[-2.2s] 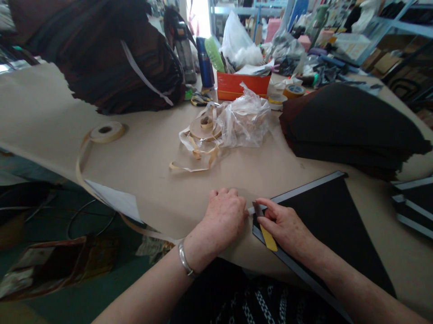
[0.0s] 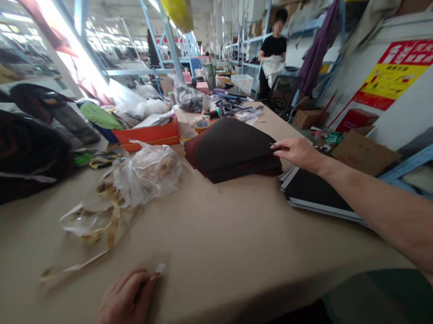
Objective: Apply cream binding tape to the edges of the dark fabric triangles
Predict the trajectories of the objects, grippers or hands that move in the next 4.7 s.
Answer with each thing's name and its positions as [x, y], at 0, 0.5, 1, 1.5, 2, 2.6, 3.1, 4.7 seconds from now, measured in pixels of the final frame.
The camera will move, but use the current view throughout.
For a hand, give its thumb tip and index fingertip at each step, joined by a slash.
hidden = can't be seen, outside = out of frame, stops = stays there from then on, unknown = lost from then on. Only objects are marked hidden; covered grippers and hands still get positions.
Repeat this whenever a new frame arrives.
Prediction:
cream binding tape: [160, 268] [160, 271] [152, 268] outside [222, 280] [229, 259] [230, 257] [106, 303]
yellow-handled knife: [276, 147] [238, 158] [234, 154] [229, 250] [240, 248] [301, 227] [298, 232] [275, 238]
dark fabric triangle: [233, 142] [224, 139] [216, 118] [217, 223] [220, 220] stops
left hand: [157, 280]/[153, 281] [152, 279]/[151, 286] [147, 279]/[143, 290] [193, 298]/[193, 311] [212, 289]/[204, 309] [198, 269]/[186, 287] [198, 265]/[188, 281] [28, 323]/outside
right hand: [277, 154]/[273, 148] [242, 158]/[240, 154] [235, 155]/[232, 152] [228, 265]/[222, 257] [239, 265]/[244, 265] [298, 241]/[302, 245] [299, 242]/[299, 247] [268, 248]/[272, 253]

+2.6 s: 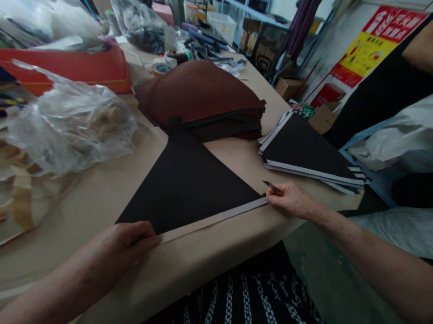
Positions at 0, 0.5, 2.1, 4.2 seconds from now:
cream binding tape: [200, 224] [201, 222] [16, 301] hidden
yellow-handled knife: [273, 188] [269, 192] [248, 200] hidden
left hand: [160, 239]/[148, 258] [162, 235]/[151, 252] outside unknown
right hand: [269, 201]/[272, 203] [269, 201]/[269, 206] [241, 210]/[244, 213] unknown

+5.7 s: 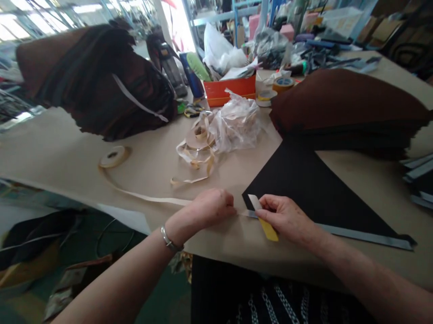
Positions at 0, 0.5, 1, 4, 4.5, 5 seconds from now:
cream binding tape: [159, 200] [164, 202] [163, 202] hidden [177, 216] [203, 209]
dark fabric triangle: [311, 191] [311, 191] [311, 191] [295, 177] [298, 205] [321, 227]
right hand: [256, 213]/[258, 218] [258, 216]/[250, 201] [257, 217]/[250, 201] [364, 224]/[359, 231] [382, 254]/[367, 257] [394, 285]/[371, 275]

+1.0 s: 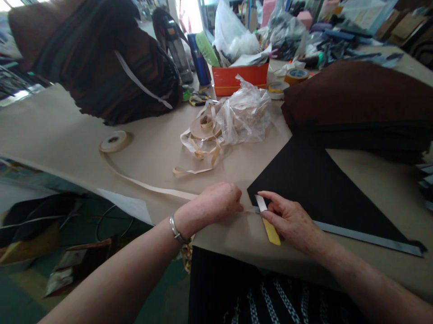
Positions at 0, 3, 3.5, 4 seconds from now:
cream binding tape: [166, 191] hidden [183, 206] [209, 201]
dark fabric triangle: [318, 189] [303, 174] [303, 203] [327, 227]
right hand: [263, 212]/[256, 196] [375, 227]/[369, 233] [390, 258]/[374, 260] [403, 290]/[378, 279]

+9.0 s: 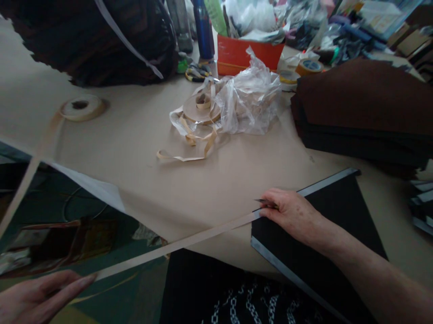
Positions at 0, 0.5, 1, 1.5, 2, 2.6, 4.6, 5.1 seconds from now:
cream binding tape: [169, 248] [163, 245] [104, 254] [106, 241] [98, 238] [84, 225] hidden hidden
yellow-handled knife: [267, 203] [264, 197] [272, 241] [264, 241] [294, 239] [278, 222] [406, 216] outside
dark fabric triangle: [325, 241] [325, 241] [325, 241] [325, 241] [325, 241] [325, 241] [342, 218] outside
right hand: [263, 210]/[265, 211] [260, 203]/[264, 202] [264, 225]/[258, 220] [260, 226]/[250, 215] [286, 224]/[276, 205] [287, 227]/[289, 235] [399, 223]/[395, 225] outside

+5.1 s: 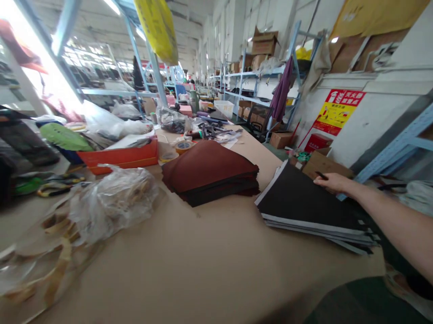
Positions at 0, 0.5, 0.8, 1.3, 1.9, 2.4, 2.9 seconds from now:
yellow-handled knife: [322, 176] [211, 182] [211, 175] [186, 198] [132, 248] [198, 282] [203, 289]
dark fabric triangle: [301, 198] [288, 191] stops
dark fabric triangle: [208, 164] [205, 164] [205, 160] [198, 196] [181, 276] [172, 265] [172, 265]
right hand: [313, 172]/[320, 176] [217, 186]/[213, 179] [215, 176]/[216, 176] unknown

